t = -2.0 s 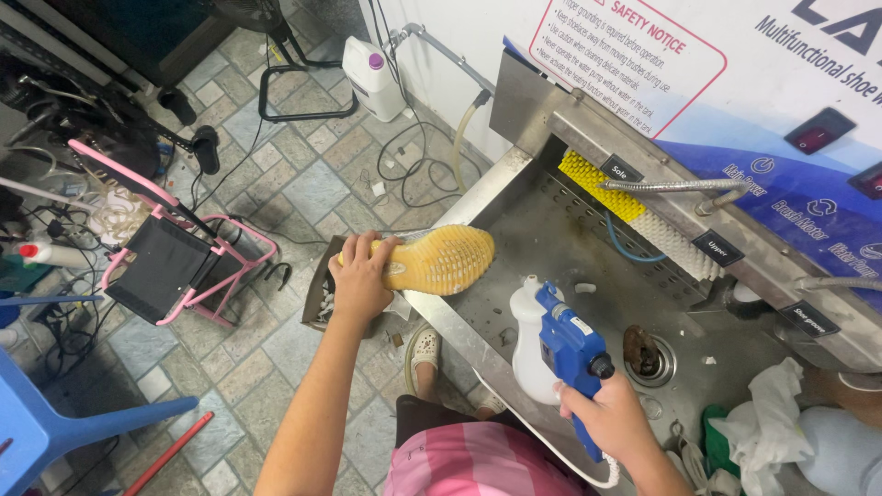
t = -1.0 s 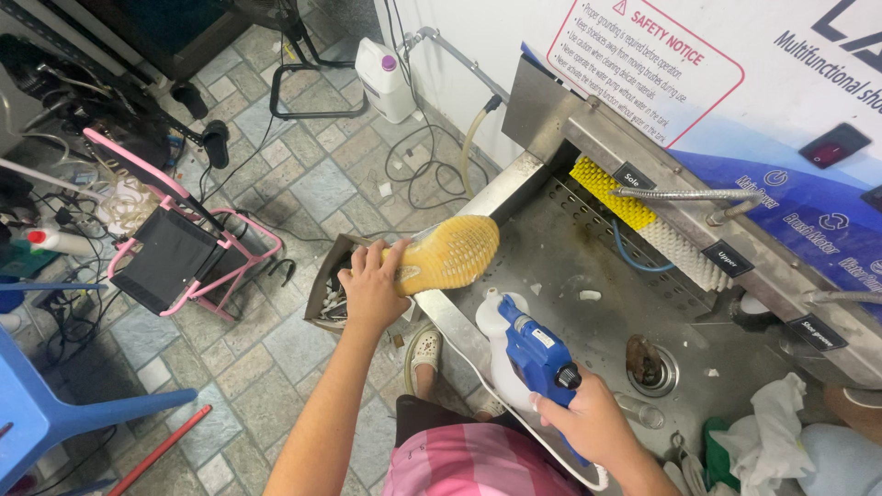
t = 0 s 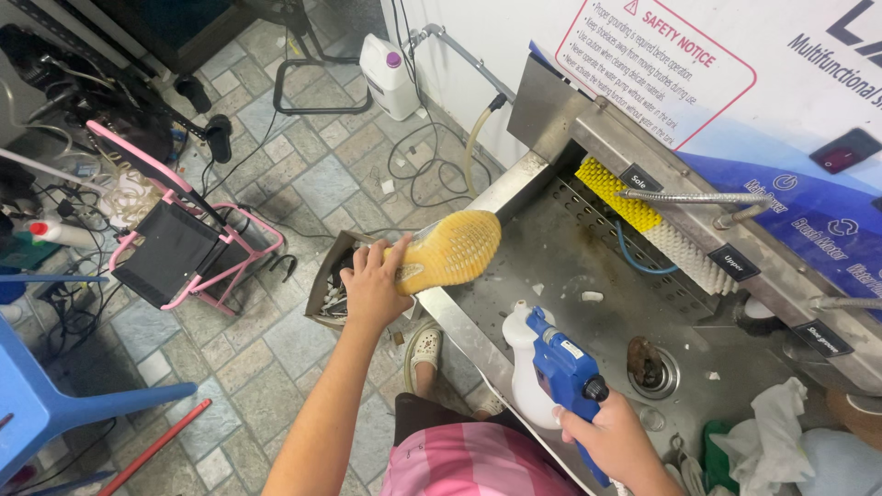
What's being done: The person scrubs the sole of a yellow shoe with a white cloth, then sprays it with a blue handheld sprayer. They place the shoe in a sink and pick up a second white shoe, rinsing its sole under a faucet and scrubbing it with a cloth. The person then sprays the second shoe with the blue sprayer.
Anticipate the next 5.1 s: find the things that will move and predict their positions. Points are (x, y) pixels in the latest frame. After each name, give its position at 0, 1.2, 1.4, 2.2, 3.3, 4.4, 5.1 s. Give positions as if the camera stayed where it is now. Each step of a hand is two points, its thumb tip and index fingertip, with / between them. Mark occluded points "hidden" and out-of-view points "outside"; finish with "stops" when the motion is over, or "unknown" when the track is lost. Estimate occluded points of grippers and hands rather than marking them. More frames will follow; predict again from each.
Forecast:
blue handheld sprayer with white bottle: (560, 371) (559, 361) (558, 361) (538, 384) (506, 384) (479, 389) (501, 406)
left hand: (404, 301)/(407, 235) (404, 304)/(405, 236) (404, 306)/(404, 239) (381, 275)/(397, 262) (399, 274)/(413, 260) (395, 278)/(403, 261) (426, 267)/(455, 255)
right hand: (559, 414)/(560, 406) (557, 400)/(561, 395) (557, 398)/(562, 391) (541, 424)/(545, 409) (501, 428)/(505, 427) (480, 436)/(485, 402) (503, 454)/(507, 425)

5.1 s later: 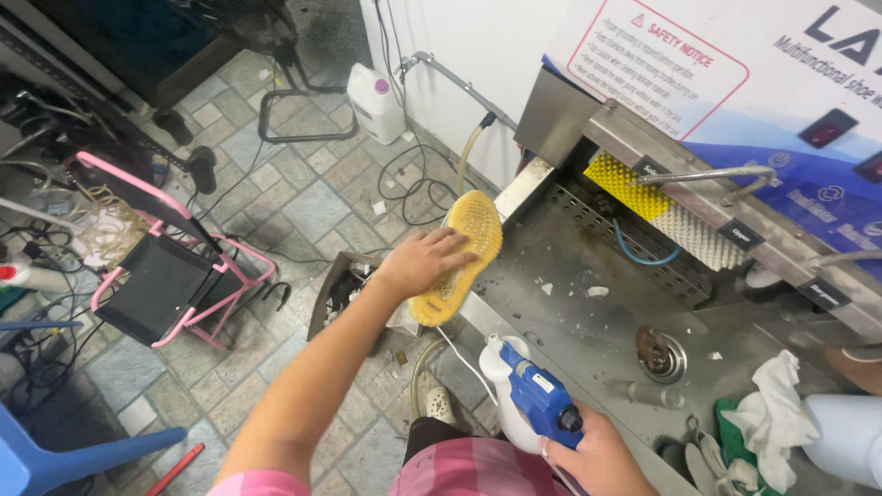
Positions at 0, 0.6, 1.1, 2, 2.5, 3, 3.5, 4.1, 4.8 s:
yellow-soled shoe: (456, 258) (452, 266) (441, 266) (443, 271) stops
blue handheld sprayer with white bottle: (535, 398) (604, 393) (573, 349) (563, 335) stops
left hand: (445, 271)/(472, 256) (438, 287)/(472, 251) (459, 281)/(444, 235) (457, 280)/(450, 237) stops
right hand: (543, 445)/(542, 416) (588, 435)/(590, 408) (569, 389)/(572, 377) (560, 376)/(563, 362) stops

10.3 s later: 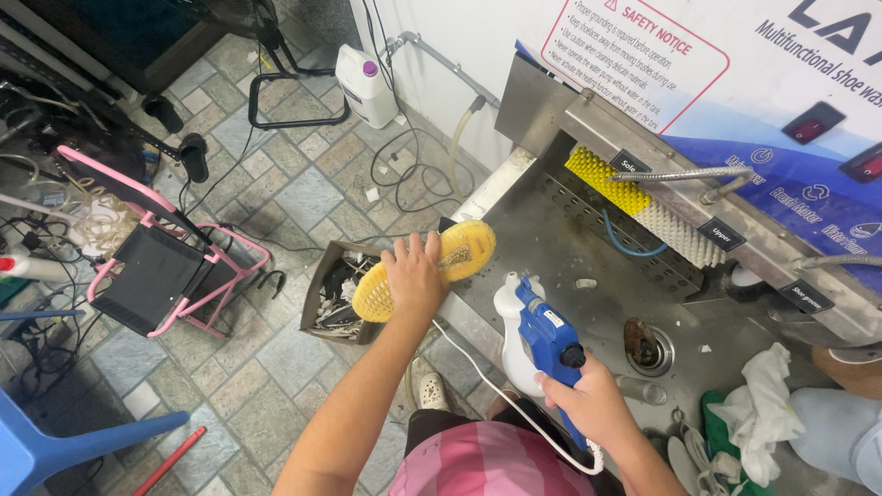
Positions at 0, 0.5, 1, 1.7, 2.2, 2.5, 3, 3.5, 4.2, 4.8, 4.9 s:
blue handheld sprayer with white bottle: (543, 338) (543, 339) (543, 339) (549, 361) (555, 366) (552, 358) (549, 354) (545, 354) (550, 360) stops
left hand: (435, 272)/(432, 235) (436, 273)/(432, 233) (434, 271)/(432, 235) (442, 283)/(430, 235) (448, 292)/(427, 238) (442, 289)/(429, 238) (444, 288)/(428, 238) (443, 287)/(428, 239) (436, 271)/(411, 253) (425, 269)/(419, 269) (427, 273)/(420, 272)
right hand: (540, 377)/(545, 367) (540, 379)/(544, 367) (540, 379)/(544, 371) (547, 399)/(550, 377) (544, 400)/(552, 397) (544, 397)/(549, 395) (542, 392)/(545, 379) (540, 392)/(543, 379) (545, 400)/(550, 399) (554, 401)/(559, 396) (553, 399)/(557, 395)

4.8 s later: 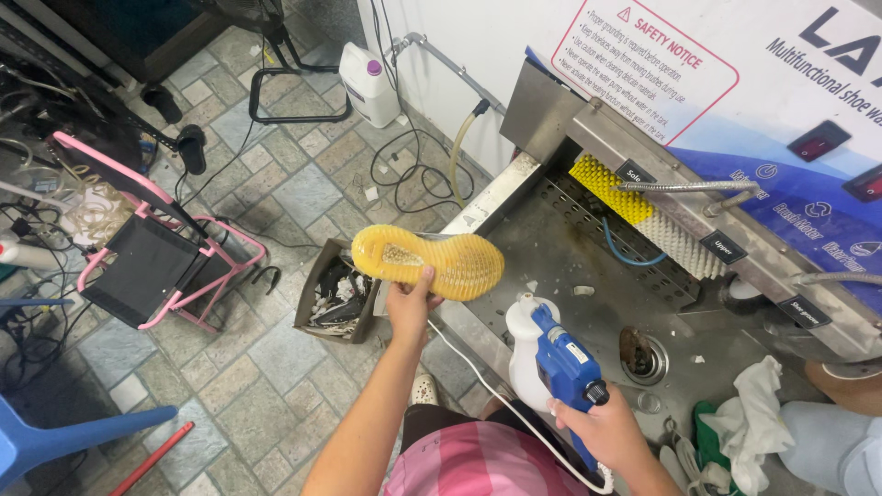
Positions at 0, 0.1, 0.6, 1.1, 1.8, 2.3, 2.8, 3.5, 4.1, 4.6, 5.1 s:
yellow-soled shoe: (427, 263) (429, 267) (426, 266) (444, 272) (452, 272) stops
blue handheld sprayer with white bottle: (562, 365) (557, 364) (547, 365) (513, 369) (499, 378) (486, 381) (493, 382) (507, 392) (505, 389) (515, 387) (547, 389)
left hand: (427, 270)/(421, 270) (429, 274)/(422, 274) (404, 262)/(360, 223) (405, 277)/(392, 270) (390, 273)/(401, 268) (391, 272)/(402, 265) (392, 273)/(404, 265) (390, 263)/(405, 257) (391, 260)/(405, 255) (387, 256)/(403, 253) (412, 271)/(419, 243)
right hand: (553, 406)/(558, 402) (552, 405)/(557, 401) (546, 407)/(552, 400) (519, 411)/(523, 379) (501, 424)/(504, 397) (490, 422)/(498, 390) (495, 424)/(504, 389) (505, 435)/(510, 424) (503, 431)/(509, 418) (507, 427)/(516, 422) (535, 428)/(537, 420)

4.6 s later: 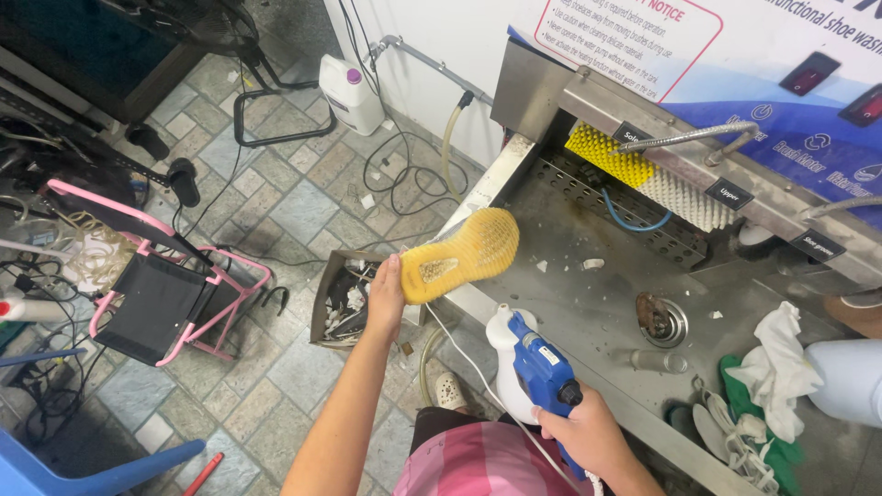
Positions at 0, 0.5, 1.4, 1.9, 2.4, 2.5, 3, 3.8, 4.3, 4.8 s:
yellow-soled shoe: (459, 258) (460, 263) (345, 243) (445, 217) (483, 243) (484, 244) (487, 261) (474, 269) stops
blue handheld sprayer with white bottle: (539, 371) (571, 368) outside outside outside outside hidden hidden hidden hidden
small white scrubbing sponge: (593, 263) (593, 263) (593, 263) (593, 263) (593, 263) (593, 263) (587, 262) (510, 276) (510, 274) (516, 269)
left hand: (393, 259)/(408, 253) (420, 269)/(423, 240) (370, 299)/(332, 275) (412, 261)/(405, 212) (448, 280)/(444, 227) (450, 283)/(443, 227) (464, 319)/(452, 247) (474, 309)/(446, 258) stops
right hand: (536, 411)/(544, 405) (564, 408)/(565, 401) outside outside outside outside (581, 287)/(577, 257) (512, 284)/(511, 270) (513, 273)/(515, 267) (512, 269)/(513, 264)

